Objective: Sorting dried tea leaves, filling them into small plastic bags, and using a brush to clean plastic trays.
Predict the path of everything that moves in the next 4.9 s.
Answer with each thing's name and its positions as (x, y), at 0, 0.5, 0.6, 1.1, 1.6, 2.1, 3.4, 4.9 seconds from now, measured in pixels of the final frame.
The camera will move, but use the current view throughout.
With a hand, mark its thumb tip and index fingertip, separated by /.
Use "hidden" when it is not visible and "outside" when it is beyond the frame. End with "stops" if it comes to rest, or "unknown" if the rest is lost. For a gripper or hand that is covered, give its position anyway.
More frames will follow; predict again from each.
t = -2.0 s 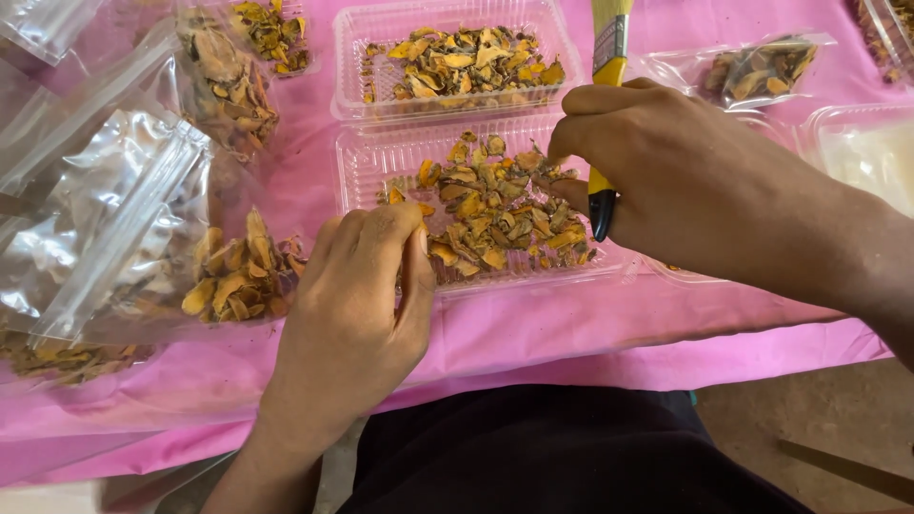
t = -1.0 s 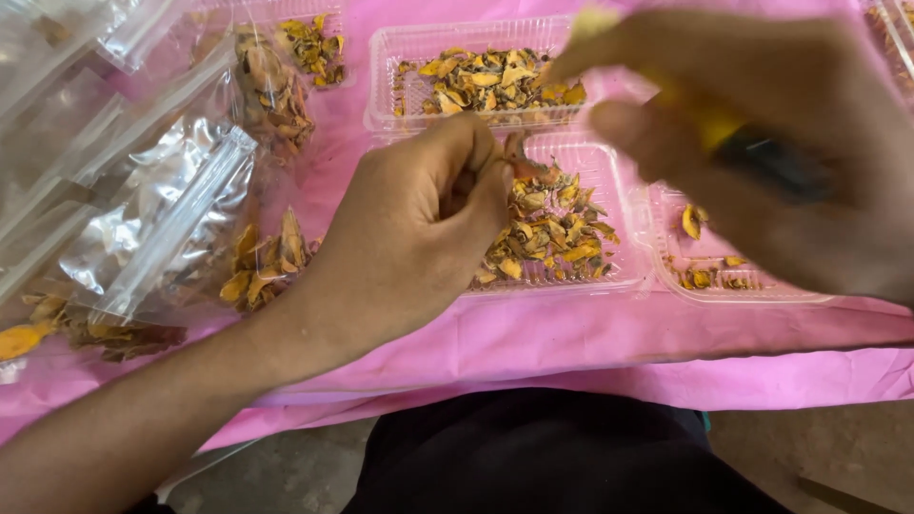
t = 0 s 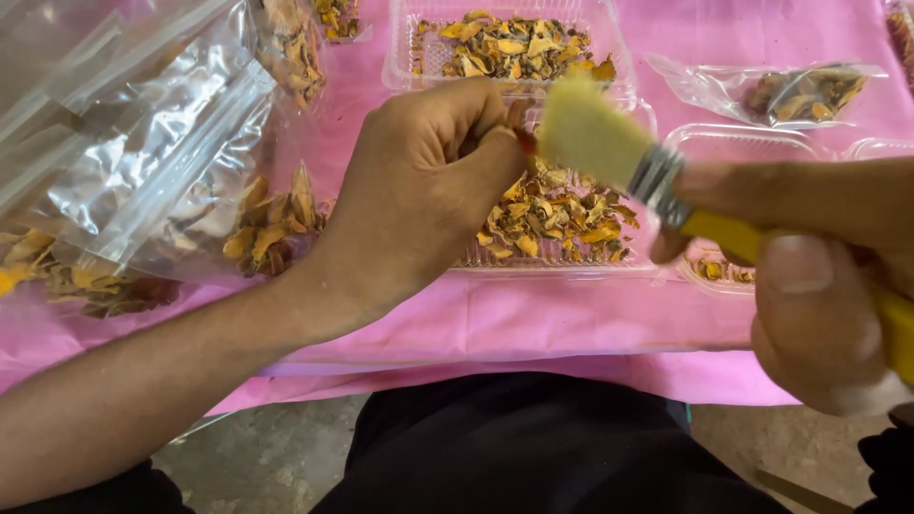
yellow-handled paintbrush: (707, 224) (624, 141) (613, 153) (668, 167) (773, 116) (745, 188) (758, 106) (804, 258)
orange-brown dried leaf piece: (524, 137) (537, 156) (539, 176) (577, 169) (549, 133) (541, 114) hidden hidden
left hand: (509, 151)/(477, 189) (531, 163)/(474, 201) (534, 182)/(478, 214) (551, 189)/(542, 205) (536, 145)/(492, 184) (534, 125)/(530, 158) (422, 233)/(490, 223) (561, 150)/(553, 185)
right hand: (674, 165)/(646, 154) (594, 164)/(576, 143) (572, 176)/(568, 165) (586, 176)/(591, 156) (810, 139)/(729, 73) (744, 190)/(660, 155) (787, 54)/(727, 49) (798, 313)/(682, 257)

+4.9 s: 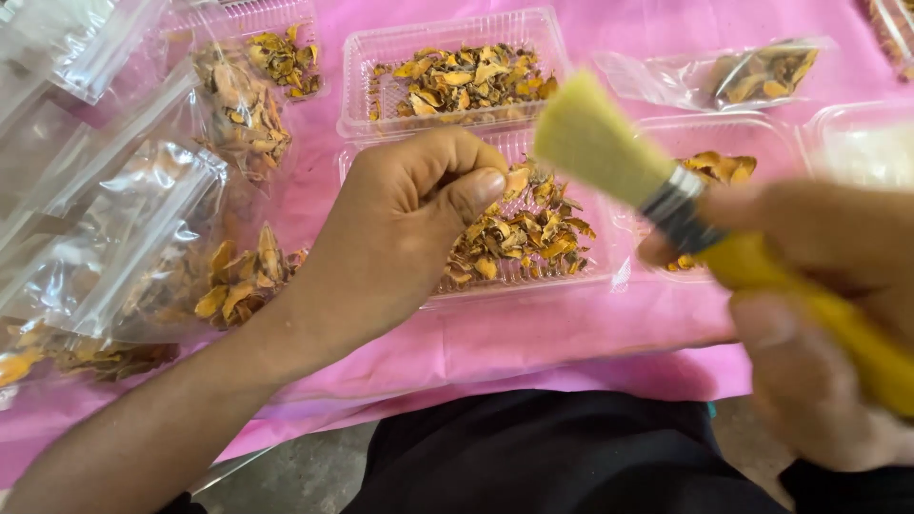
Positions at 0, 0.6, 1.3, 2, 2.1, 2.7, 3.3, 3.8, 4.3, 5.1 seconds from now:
yellow-handled paintbrush: (735, 257) (720, 249) (611, 218) (703, 244) (705, 259) (728, 202) (817, 130) (712, 220) (709, 254) (708, 247)
left hand: (498, 179)/(497, 212) (500, 189)/(497, 217) (512, 214)/(511, 202) (499, 193)/(480, 218) (496, 191)/(474, 222) (508, 202)/(510, 216) (403, 272)/(495, 278) (467, 266)/(482, 284) (514, 220)/(509, 236) (513, 200)/(515, 212)
right hand: (723, 314)/(634, 264) (702, 239)/(660, 213) (544, 202)/(548, 206) (688, 234)/(670, 183) (689, 272)/(659, 202) (678, 192)/(655, 150) (750, 111)/(743, 106) (664, 204)/(634, 198) (700, 256)/(713, 183) (661, 281)/(618, 256)

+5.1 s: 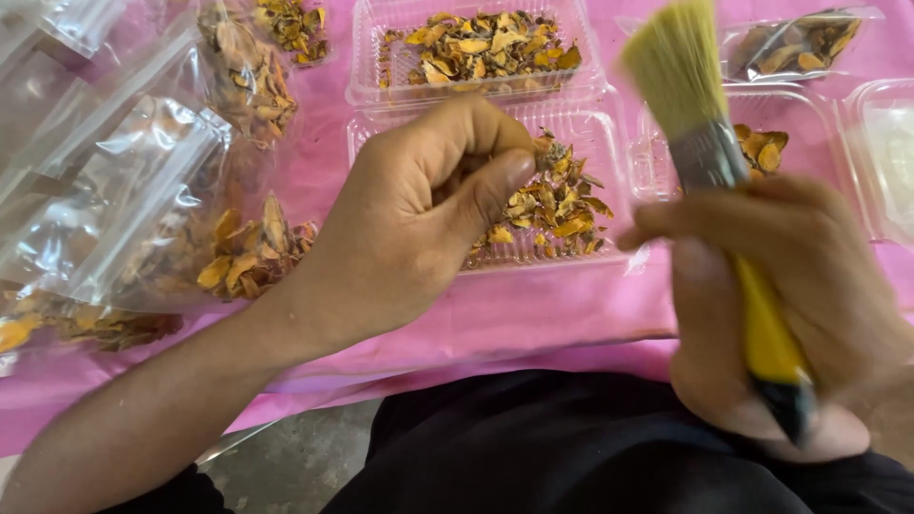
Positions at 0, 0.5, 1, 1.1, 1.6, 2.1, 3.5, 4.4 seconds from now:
yellow-handled paintbrush: (731, 226) (676, 212) (780, 211) (761, 253) (740, 238) (686, 204) (683, 222) (647, 218)
small yellowish dried leaf piece: (540, 151) (566, 184) (538, 157) (537, 168) (529, 172) (593, 190) hidden hidden
left hand: (527, 169)/(528, 184) (536, 191)/(561, 192) (526, 184)/(510, 213) (528, 180)/(501, 216) (519, 181)/(506, 209) (527, 218)/(542, 216) (412, 249)/(458, 259) (517, 224)/(508, 239)
right hand: (679, 260)/(633, 235) (582, 192)/(603, 197) (740, 200)/(695, 242) (796, 311)/(741, 246) (683, 215)/(656, 244) (601, 179)/(630, 165) (638, 212)/(625, 208) (549, 211)/(581, 192)

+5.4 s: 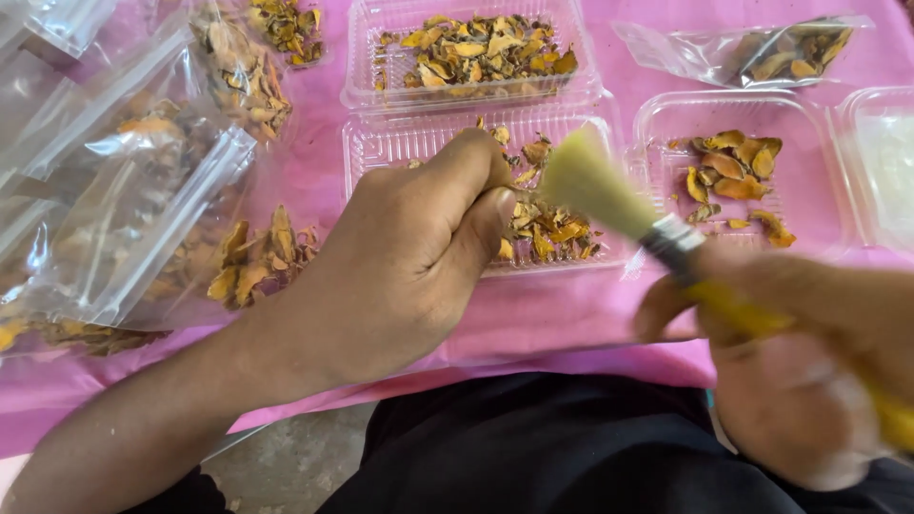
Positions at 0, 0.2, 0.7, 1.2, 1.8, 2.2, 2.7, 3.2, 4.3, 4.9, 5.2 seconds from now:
yellow-handled paintbrush: (728, 300) (723, 260) (651, 247) (745, 230) (755, 227) (668, 238) (798, 190) (691, 256) (645, 261) (634, 281) (671, 273)
narrow brown dried leaf piece: (523, 193) (522, 185) (534, 201) (538, 204) (545, 185) (556, 213) (648, 163) stops
tiny dried leaf piece: hidden hidden hidden hidden hidden hidden hidden hidden (515, 161) (500, 169) (508, 178)
left hand: (505, 196)/(473, 230) (500, 193)/(475, 228) (508, 205)/(474, 245) (519, 211)/(462, 264) (523, 215)/(489, 260) (532, 234)/(517, 259) (454, 223)/(456, 259) (401, 236)/(481, 168) (513, 170)/(494, 183) (502, 185)/(485, 190) (501, 190)/(494, 197)
right hand: (792, 280)/(732, 235) (708, 233)/(666, 249) (623, 254)/(593, 204) (736, 221)/(702, 239) (800, 244)/(749, 205) (592, 199)/(591, 197) (719, 170)/(681, 163) (659, 267)/(635, 242) (670, 287)/(700, 247) (663, 296)/(668, 269) (650, 271)/(615, 303)

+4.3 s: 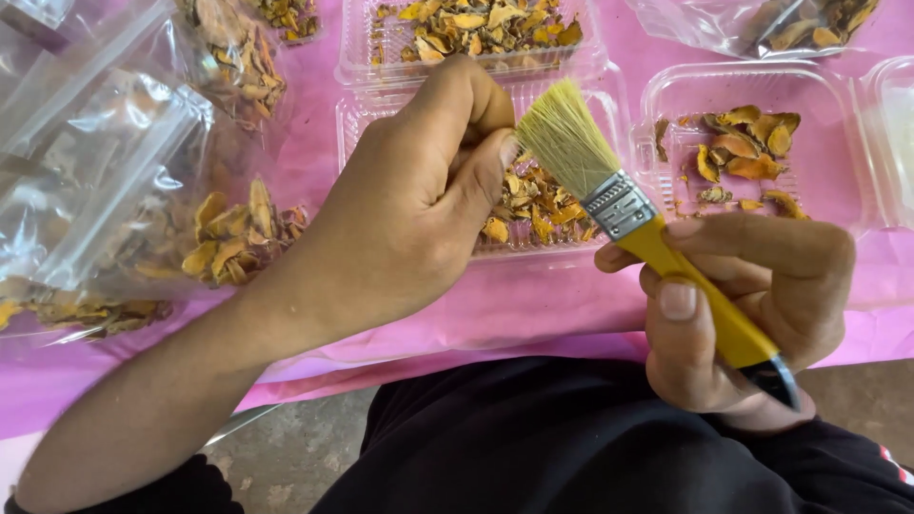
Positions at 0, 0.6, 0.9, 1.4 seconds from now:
yellow-handled paintbrush: (654, 246) (642, 267) (681, 260) (803, 201)
tiny dried leaf piece: (517, 140) (501, 148) (509, 158) hidden
left hand: (514, 149)/(495, 164) (503, 166)/(485, 171) (502, 171)/(495, 179) (443, 161)/(502, 128)
right hand: (680, 273)/(712, 230) (673, 283)/(678, 255) (660, 258)/(623, 290) (823, 265)/(843, 235)

